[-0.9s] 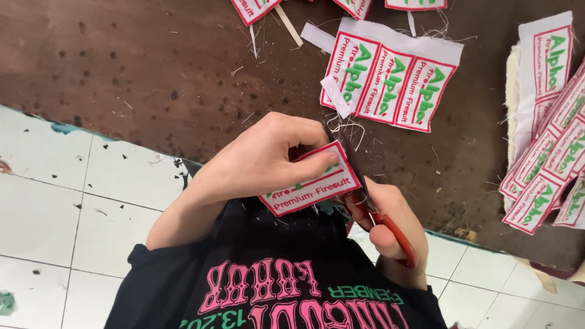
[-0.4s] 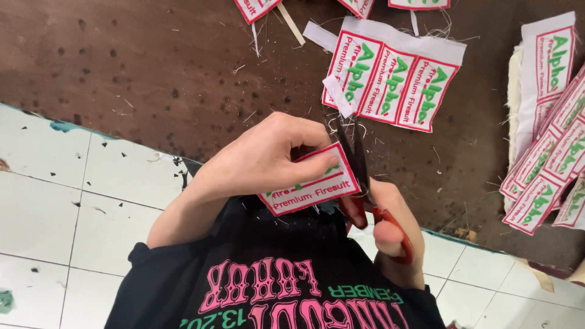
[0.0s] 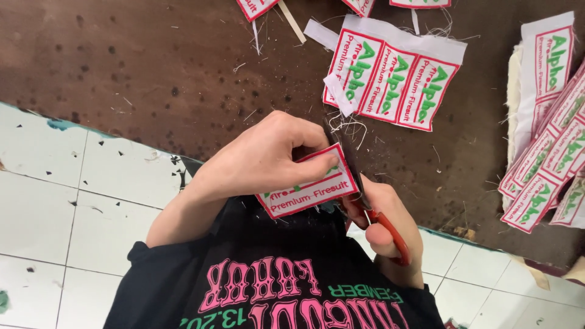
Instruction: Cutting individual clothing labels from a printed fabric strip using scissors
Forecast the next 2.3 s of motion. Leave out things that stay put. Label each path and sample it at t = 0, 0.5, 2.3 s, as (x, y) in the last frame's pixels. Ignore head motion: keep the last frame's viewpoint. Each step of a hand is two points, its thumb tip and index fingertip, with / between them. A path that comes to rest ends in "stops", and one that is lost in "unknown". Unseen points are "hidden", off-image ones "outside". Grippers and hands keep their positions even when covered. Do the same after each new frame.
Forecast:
red-handled scissors: (363, 200) (365, 197) (408, 208)
left hand: (331, 156)/(304, 171) (330, 153)/(304, 167) (387, 27)/(391, 17)
right hand: (383, 230)/(336, 207) (383, 217)/(365, 220) (437, 232)/(369, 193)

